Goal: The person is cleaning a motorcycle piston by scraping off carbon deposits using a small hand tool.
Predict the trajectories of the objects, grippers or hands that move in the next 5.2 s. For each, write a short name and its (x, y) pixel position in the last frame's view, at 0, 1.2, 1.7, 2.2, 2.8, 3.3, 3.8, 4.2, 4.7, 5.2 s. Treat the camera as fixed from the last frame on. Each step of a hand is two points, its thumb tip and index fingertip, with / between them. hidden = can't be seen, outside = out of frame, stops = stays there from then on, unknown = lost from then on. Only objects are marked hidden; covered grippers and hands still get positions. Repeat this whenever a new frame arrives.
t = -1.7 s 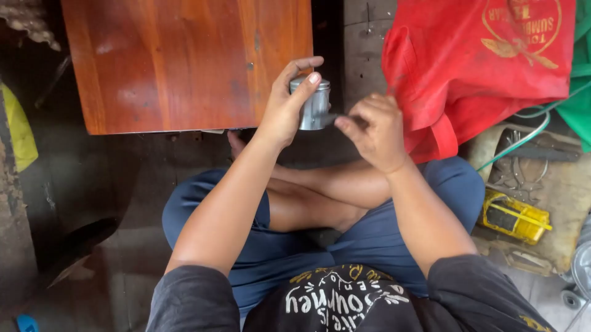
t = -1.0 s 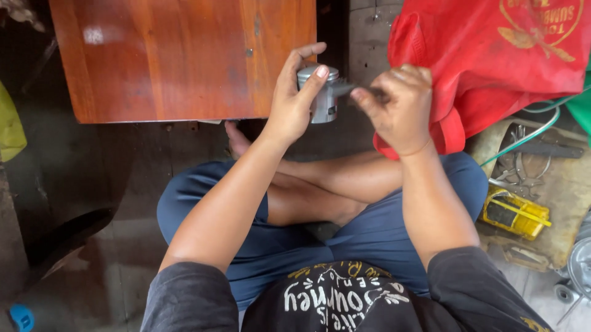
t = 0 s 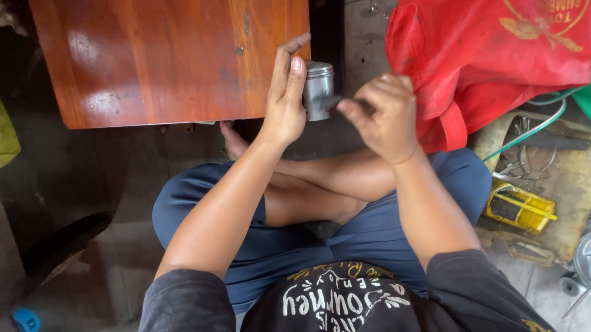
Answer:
silver metal piston: (317, 90) (310, 98) (309, 94) (308, 95) (302, 92) (296, 90) (300, 87) stops
small dark cleaning brush: (336, 101) (339, 90) (339, 79) (340, 79) (326, 107) (319, 116) (326, 110) (332, 105) (325, 113) (323, 119)
left hand: (298, 61)/(307, 38) (312, 83)/(312, 47) (306, 76)/(307, 47) (304, 74)/(306, 45) (293, 73)/(299, 41) (282, 64)/(301, 40) (296, 66)/(289, 42) (291, 65)/(286, 41) (294, 65)/(288, 41) (294, 66)/(290, 44)
right hand: (334, 105)/(359, 108) (338, 95)/(361, 100) (340, 85)/(358, 95) (342, 82)/(360, 97) (327, 113)/(350, 117) (321, 121)/(344, 124) (328, 114)/(353, 118) (333, 111)/(358, 115) (326, 116)/(353, 119) (324, 122)/(350, 122)

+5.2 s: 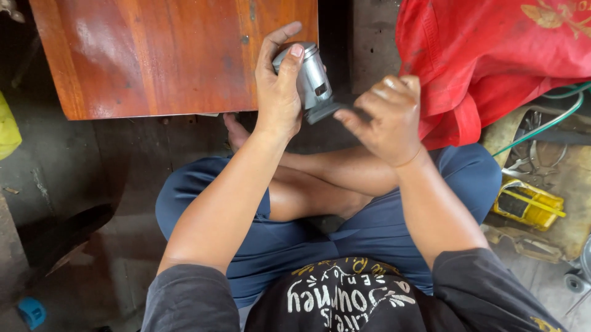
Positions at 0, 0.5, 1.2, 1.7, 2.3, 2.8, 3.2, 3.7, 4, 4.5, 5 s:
silver metal piston: (308, 77) (309, 75) (323, 65) (318, 84) (319, 83) (326, 83) (326, 87) (322, 86) (322, 83) (321, 81) (321, 73)
small dark cleaning brush: (330, 109) (335, 105) (365, 64) (358, 76) (357, 85) (344, 99) (357, 76) (363, 96) (367, 80) (367, 72) (359, 68)
left hand: (301, 51)/(296, 27) (299, 51)/(296, 27) (331, 69)/(296, 21) (316, 117)/(318, 49) (317, 106)/(318, 52) (319, 106)/(321, 56) (323, 107)/(326, 60) (318, 110)/(316, 58) (313, 108)/(317, 55) (315, 107)/(313, 53) (319, 101)/(311, 52)
right hand: (332, 112)/(358, 112) (337, 109)/(360, 114) (364, 77)/(366, 87) (362, 84)/(364, 86) (365, 84)/(380, 83) (343, 100)/(360, 96) (364, 78)/(382, 76) (363, 102)/(382, 94) (372, 85)/(390, 82) (370, 78)/(390, 78) (361, 73)/(387, 81)

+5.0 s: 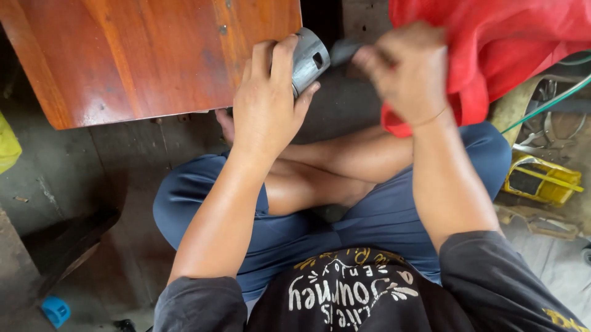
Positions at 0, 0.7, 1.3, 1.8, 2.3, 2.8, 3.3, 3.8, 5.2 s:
small dark cleaning brush: (349, 51) (326, 78) (318, 87) (317, 80) (338, 50) (317, 80) (318, 77) (317, 78) (330, 56)
left hand: (309, 90)/(293, 38) (299, 95)/(293, 40) (294, 95)/(297, 40) (304, 92)/(287, 33) (308, 84)/(292, 36) (303, 90)/(293, 36) (302, 90)/(297, 35) (304, 89)/(294, 34) (301, 75)/(295, 28)
right hand: (352, 56)/(380, 63) (328, 79)/(351, 77) (314, 93)/(336, 89) (323, 83)/(339, 91) (350, 67)/(350, 57) (330, 91)/(331, 80) (331, 88)/(332, 77) (332, 89)/(333, 79) (346, 71)/(345, 60)

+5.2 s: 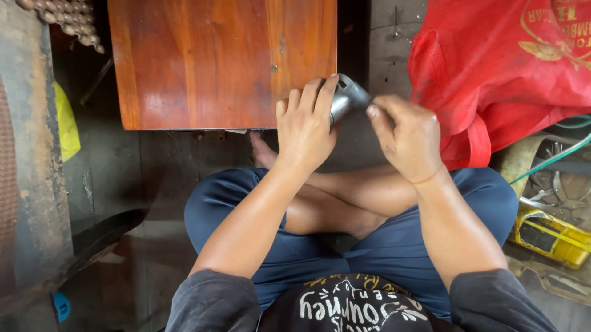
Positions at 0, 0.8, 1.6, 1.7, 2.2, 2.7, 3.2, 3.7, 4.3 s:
small dark cleaning brush: (361, 99) (350, 112) (343, 117) (361, 94) (348, 114) (343, 116) (361, 106) (357, 103) (361, 98)
left hand: (334, 112)/(335, 75) (333, 117)/(334, 74) (330, 123)/(328, 73) (341, 115)/(325, 72) (338, 121)/(325, 72) (332, 125)/(321, 74) (338, 120)/(322, 73) (337, 119)/(322, 79) (338, 119)/(322, 80)
right hand: (374, 112)/(373, 104) (361, 122)/(362, 114) (353, 126)/(355, 117) (368, 110)/(372, 103) (355, 123)/(359, 114) (349, 124)/(355, 118) (367, 114)/(373, 109) (367, 107)/(370, 104) (372, 102)/(374, 107)

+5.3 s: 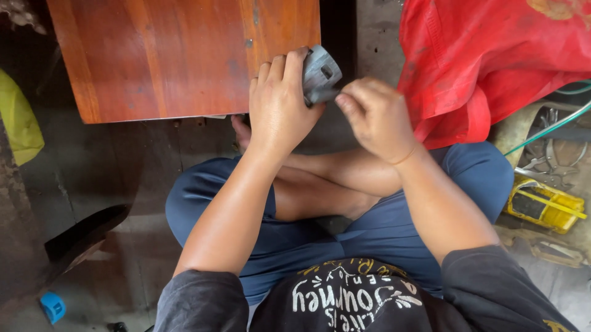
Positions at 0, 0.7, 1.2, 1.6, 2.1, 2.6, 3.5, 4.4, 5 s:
small dark cleaning brush: (330, 94) (342, 77) (347, 68) (339, 79) (330, 87) (341, 80) (353, 64) (346, 81) (343, 88)
left hand: (316, 102)/(305, 49) (320, 94)/(302, 58) (322, 100)/(302, 63) (323, 97)/(303, 55) (326, 90)/(304, 52) (326, 93)/(311, 51) (329, 103)/(315, 59) (328, 107)/(315, 62) (329, 101)/(314, 59)
right hand: (341, 99)/(343, 96) (353, 82)/(357, 82) (358, 74)/(358, 81) (349, 83)/(349, 89) (340, 91)/(341, 95) (350, 86)/(351, 92) (365, 74)/(363, 83) (352, 87)/(355, 95) (350, 94)/(351, 101)

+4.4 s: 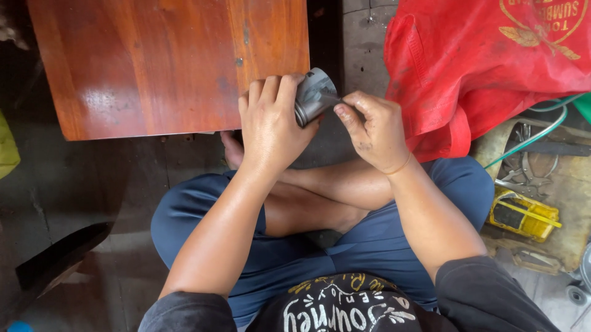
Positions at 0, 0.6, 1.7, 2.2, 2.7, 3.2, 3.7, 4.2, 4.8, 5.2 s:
silver metal piston: (313, 95) (314, 91) (314, 91) (321, 110) (315, 140) (309, 163) (315, 165) (318, 168) (317, 168) (314, 174)
small dark cleaning brush: (331, 100) (328, 106) (333, 100) (346, 111) (345, 149) (339, 169) (335, 167) (339, 162) (338, 169) (334, 181)
left hand: (315, 124)/(301, 82) (315, 117)/(301, 78) (317, 118)/(300, 80) (325, 128)/(300, 96) (323, 153)/(305, 118) (300, 162)/(308, 136) (303, 149)/(319, 138) (309, 150)/(323, 142) (308, 148)/(322, 136) (315, 159)/(326, 141)
right hand: (338, 105)/(340, 113) (336, 112)/(337, 119) (339, 107)/(343, 114) (353, 118)/(351, 132) (352, 158)/(350, 167) (352, 178)/(352, 173) (338, 170)/(344, 163) (343, 166)/(351, 161) (341, 173)/(350, 169) (338, 186)/(342, 180)

